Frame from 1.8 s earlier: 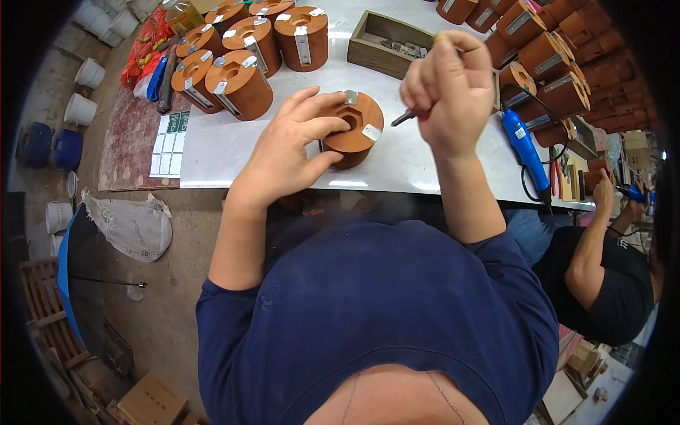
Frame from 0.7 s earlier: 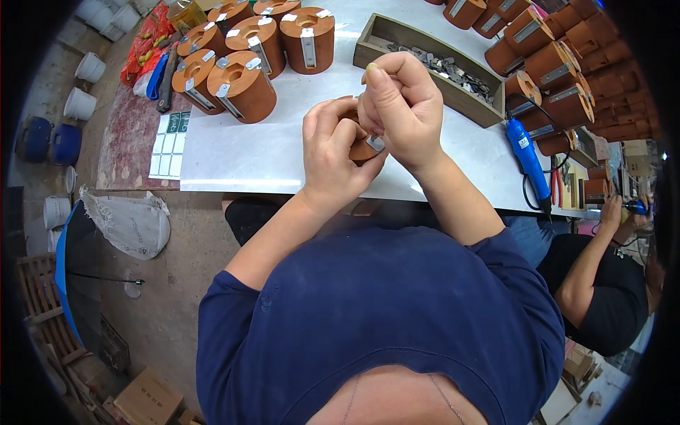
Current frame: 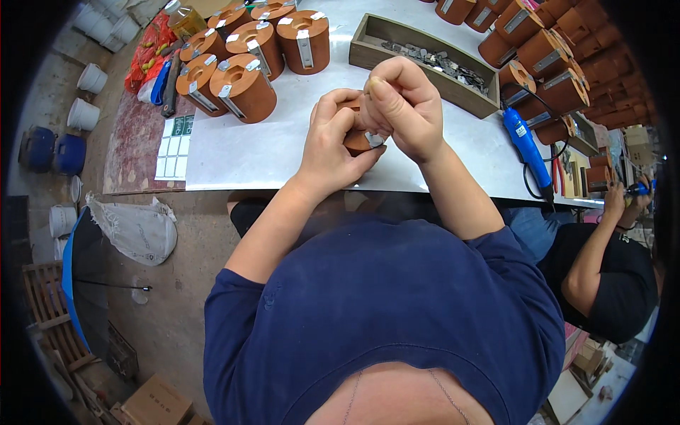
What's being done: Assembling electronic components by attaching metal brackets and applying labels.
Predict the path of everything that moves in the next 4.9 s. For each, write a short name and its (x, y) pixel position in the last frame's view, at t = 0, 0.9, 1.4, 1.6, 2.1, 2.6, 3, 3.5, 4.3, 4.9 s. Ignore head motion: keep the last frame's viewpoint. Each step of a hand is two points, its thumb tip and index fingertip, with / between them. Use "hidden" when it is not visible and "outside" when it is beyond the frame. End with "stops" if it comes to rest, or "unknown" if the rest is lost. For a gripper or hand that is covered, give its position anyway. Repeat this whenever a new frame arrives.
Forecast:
red-handled pliers: (376, 127) (375, 126) (374, 125) (370, 126) (374, 126) (396, 109) (385, 113) (377, 119) (377, 113) (458, 119)
orange cylinder with metal brackets: (359, 130) (364, 132) (366, 127) (366, 129) (371, 128) (356, 126) (360, 124) (359, 124) (359, 120) (284, 73)
left hand: (376, 149)/(363, 129) (380, 152)/(365, 130) (390, 147)/(368, 130) (390, 146)/(368, 132) (398, 154)/(370, 136) (363, 153)/(350, 125) (388, 142)/(358, 127) (386, 144)/(357, 125) (380, 144)/(356, 124) (299, 81)/(278, 56)
right hand: (374, 86)/(369, 88) (352, 100)/(344, 83) (381, 73)/(377, 74) (378, 81)/(369, 81) (400, 67)/(379, 58) (422, 54)/(415, 42) (397, 59)/(391, 51) (368, 63)/(366, 59) (383, 69)/(381, 69) (490, 77)/(482, 73)

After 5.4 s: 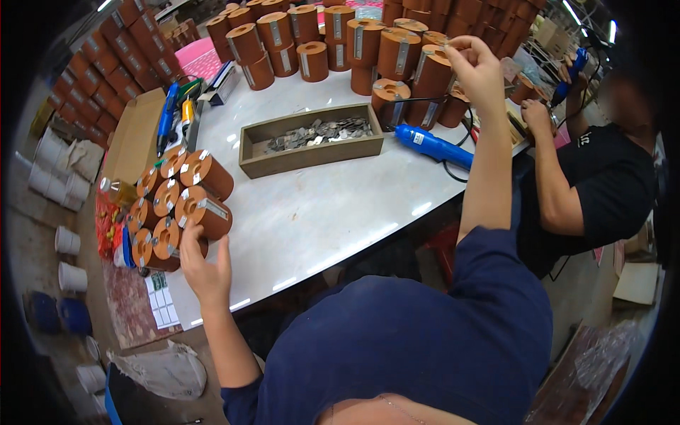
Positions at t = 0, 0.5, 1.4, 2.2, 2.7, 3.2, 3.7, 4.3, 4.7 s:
orange cylinder with metal brackets: (433, 72) (442, 76) (276, 247) (282, 247) hidden hidden hidden (272, 261) (275, 257)
left hand: (223, 239)/(200, 226) (274, 263)/(255, 250) (309, 263)/(276, 247) (299, 253)/(275, 241) (287, 257)/(253, 236) (288, 257)/(260, 239) (289, 254)/(261, 237) (292, 253)/(269, 252) (295, 251)/(272, 251)
right hand: (444, 54)/(447, 47) (440, 74)/(451, 53) (286, 200)/(276, 182) (249, 236)/(239, 223) (226, 261)/(233, 243) (218, 227)/(243, 246) (219, 229)/(236, 229) (232, 213)/(242, 224) (240, 193)/(245, 204)

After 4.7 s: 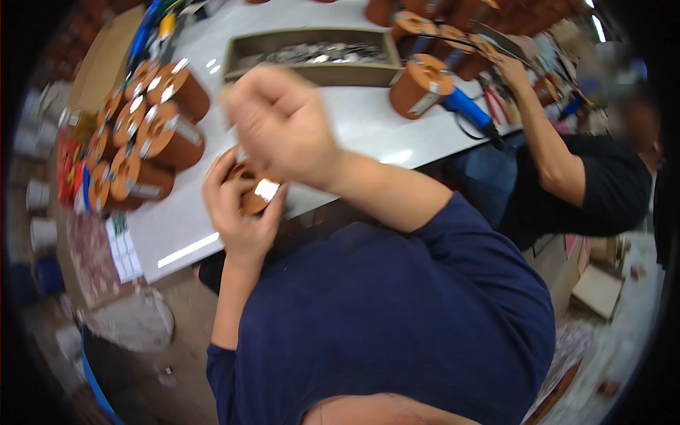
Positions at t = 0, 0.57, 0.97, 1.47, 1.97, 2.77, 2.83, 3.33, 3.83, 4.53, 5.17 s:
red-handled pliers: hidden (250, 192) (245, 199) (243, 195) (241, 192) (241, 201) (240, 201) (245, 165) (238, 171) hidden hidden
orange cylinder with metal brackets: (256, 191) (261, 182) (261, 183) (264, 183) (269, 179) (261, 176) (260, 177) (252, 169) stops
left hand: (282, 186)/(254, 184) (288, 183)/(258, 180) (288, 187)/(257, 180) (295, 183)/(265, 176) (299, 184)/(265, 177) (294, 186)/(264, 168) (293, 187)/(264, 170) (284, 178)/(249, 168) (283, 177)/(250, 172) (278, 174)/(246, 166) (274, 173)/(247, 166)
right hand: (228, 98)/(231, 117) (245, 116)/(244, 139) (218, 152)/(222, 162) (214, 143)/(223, 161) (212, 159)/(229, 144) (225, 140)/(235, 162) (232, 139)/(238, 159) (232, 88)/(230, 118) (219, 116)/(223, 140) (202, 142)/(212, 152) (206, 142)/(220, 153)

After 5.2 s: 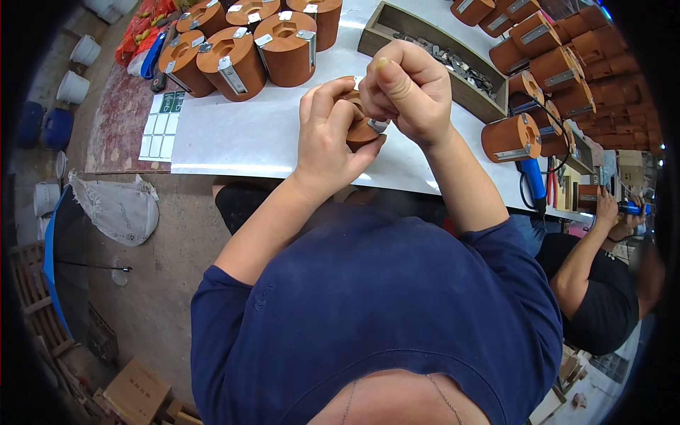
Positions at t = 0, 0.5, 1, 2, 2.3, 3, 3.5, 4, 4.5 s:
red-handled pliers: hidden (419, 110) (400, 108) (400, 106) (400, 105) (393, 110) (394, 104) stops
left hand: (375, 136)/(361, 115) (344, 141)/(358, 112) (383, 145)/(365, 119) unknown
right hand: (379, 70)/(376, 87) (454, 59)/(428, 68) (430, 48)/(407, 61) (404, 73)/(389, 88) (436, 52)/(412, 66) (420, 65)/(402, 78) (422, 62)/(394, 91) (379, 44)/(383, 52) (392, 34)/(374, 43)

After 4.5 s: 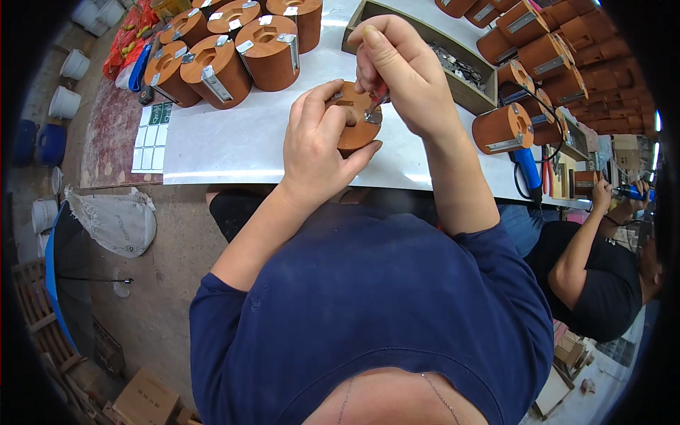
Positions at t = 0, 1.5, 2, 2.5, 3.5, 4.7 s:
red-handled pliers: (378, 97) (375, 112) (375, 110) (459, 131) hidden (461, 134)
orange cylinder with metal brackets: (354, 118) (353, 123) (352, 124) (251, 98) (241, 102) (241, 102)
orange cylinder with metal brackets: (503, 130) (503, 130) (503, 130) (503, 130) (500, 132) (382, 129)
left hand: (372, 141)/(352, 120) (366, 146)/(348, 124) (365, 146)/(349, 120) (259, 117)/(246, 98) (359, 154)/(366, 118) (387, 161)/(383, 127)
right hand: (370, 31)/(353, 41) (357, 58)/(348, 69) (363, 57)/(355, 67) (492, 91)/(476, 90) (490, 150)/(502, 131) (482, 85)/(474, 69)

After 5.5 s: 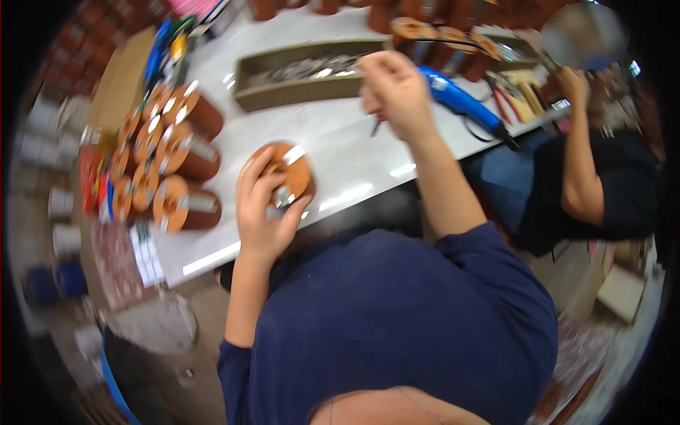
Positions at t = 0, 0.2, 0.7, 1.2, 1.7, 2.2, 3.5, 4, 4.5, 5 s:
red-handled pliers: (380, 119) (347, 143) (283, 176) (263, 196) (272, 187) (264, 202) (256, 200) (247, 238) (335, 155) (374, 138)
orange cylinder with metal brackets: (279, 177) (283, 174) (279, 175) (282, 182) (282, 179) (285, 179) (291, 183) (278, 171) (263, 186) (263, 186)
left hand: (300, 196)/(284, 178) (306, 197)/(287, 175) (308, 198)/(281, 177) (308, 199)/(282, 176) (309, 192)/(282, 175) (314, 195)/(286, 175) (308, 184)/(278, 164) (313, 183)/(278, 162) (233, 238)/(222, 222) (222, 293)/(213, 285)
right hand: (362, 65)/(356, 67) (352, 76)/(333, 77) (268, 123)/(262, 119) (244, 161)/(240, 150) (233, 140)/(233, 137) (240, 143)/(230, 152) (208, 130)/(217, 150) (228, 206)/(226, 196) (362, 81)/(325, 102) (399, 64)/(389, 101)

